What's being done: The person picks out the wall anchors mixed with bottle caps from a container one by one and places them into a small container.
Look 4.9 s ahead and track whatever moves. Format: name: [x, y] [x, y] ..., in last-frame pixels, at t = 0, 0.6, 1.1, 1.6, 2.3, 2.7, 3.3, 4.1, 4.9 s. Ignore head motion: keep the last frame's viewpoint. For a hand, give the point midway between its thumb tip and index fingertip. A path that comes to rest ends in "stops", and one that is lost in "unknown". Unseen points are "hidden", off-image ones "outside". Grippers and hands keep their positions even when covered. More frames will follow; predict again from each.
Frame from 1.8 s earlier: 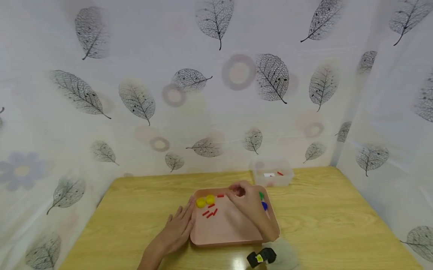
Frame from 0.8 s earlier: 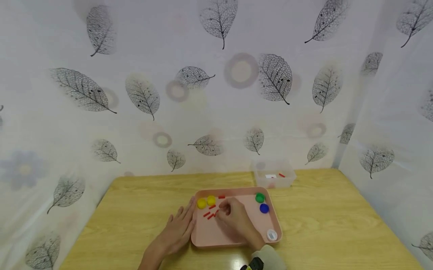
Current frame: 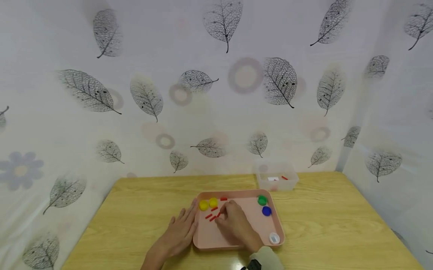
red wall anchor: [219, 214] [219, 215] [220, 214] [225, 207] [239, 193] [252, 182] [271, 174] [284, 172] hidden
right hand: [218, 218] [218, 219] [220, 217] [224, 211] [238, 196] [252, 185] [271, 177] [284, 174] [283, 174]

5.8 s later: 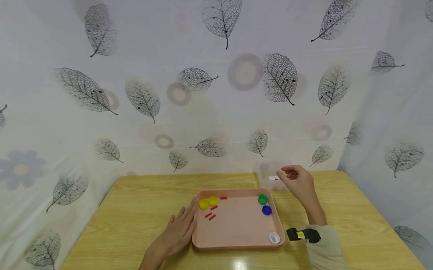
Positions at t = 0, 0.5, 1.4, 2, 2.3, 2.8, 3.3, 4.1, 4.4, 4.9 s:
red wall anchor: [212, 217] [212, 217] [212, 217] [212, 217] [212, 217] [211, 216] [211, 216] [220, 213] [223, 209] [228, 202]
right hand: [280, 172] [260, 178] [228, 205] [215, 214] [213, 217] [210, 219] [210, 219] [217, 215] [221, 212] [226, 205]

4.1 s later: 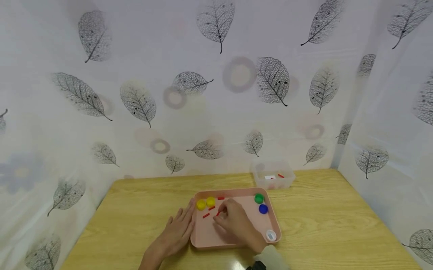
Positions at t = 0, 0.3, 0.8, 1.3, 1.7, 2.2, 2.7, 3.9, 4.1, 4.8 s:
red wall anchor: [219, 213] [221, 209] [226, 202] [231, 193] [239, 182] [248, 176] [262, 170] [278, 171] [278, 172] hidden
right hand: [215, 216] [219, 212] [224, 206] [231, 196] [238, 187] [247, 179] [261, 173] [278, 174] stops

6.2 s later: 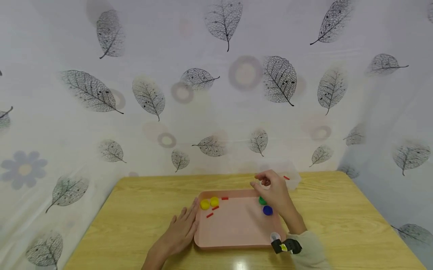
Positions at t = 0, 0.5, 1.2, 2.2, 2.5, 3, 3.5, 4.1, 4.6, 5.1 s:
red wall anchor: [210, 214] [210, 214] [210, 214] [209, 215] [209, 215] [210, 214] [211, 213] [223, 205] [235, 190] [248, 182]
right hand: [253, 182] [234, 192] [217, 210] [209, 219] [209, 217] [208, 217] [209, 216] [221, 207] [233, 193] [246, 185]

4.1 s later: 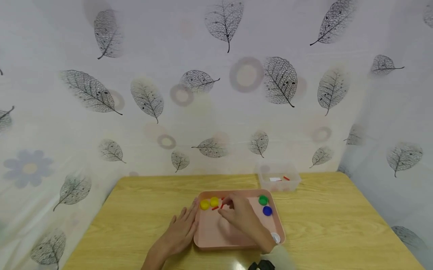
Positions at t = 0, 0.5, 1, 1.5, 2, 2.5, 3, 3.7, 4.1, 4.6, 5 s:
red wall anchor: [222, 206] [234, 192] [247, 184] [258, 180] [268, 173] [278, 171] [282, 172] [283, 172] hidden hidden hidden
right hand: [220, 209] [232, 196] [246, 187] [257, 182] [267, 176] [276, 174] [282, 174] [282, 174] [283, 174] [283, 172] [275, 172]

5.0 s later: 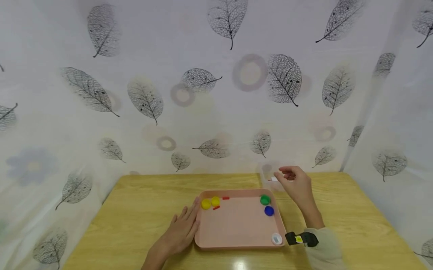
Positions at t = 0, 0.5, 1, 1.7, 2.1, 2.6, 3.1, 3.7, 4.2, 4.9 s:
red wall anchor: [216, 208] [216, 208] [216, 208] [216, 208] [216, 208] [216, 207] [217, 207] [222, 209] [228, 207] [250, 194]
right hand: [277, 173] [256, 183] [235, 197] [219, 210] [218, 211] [214, 210] [216, 211] [221, 212] [228, 209] [251, 198]

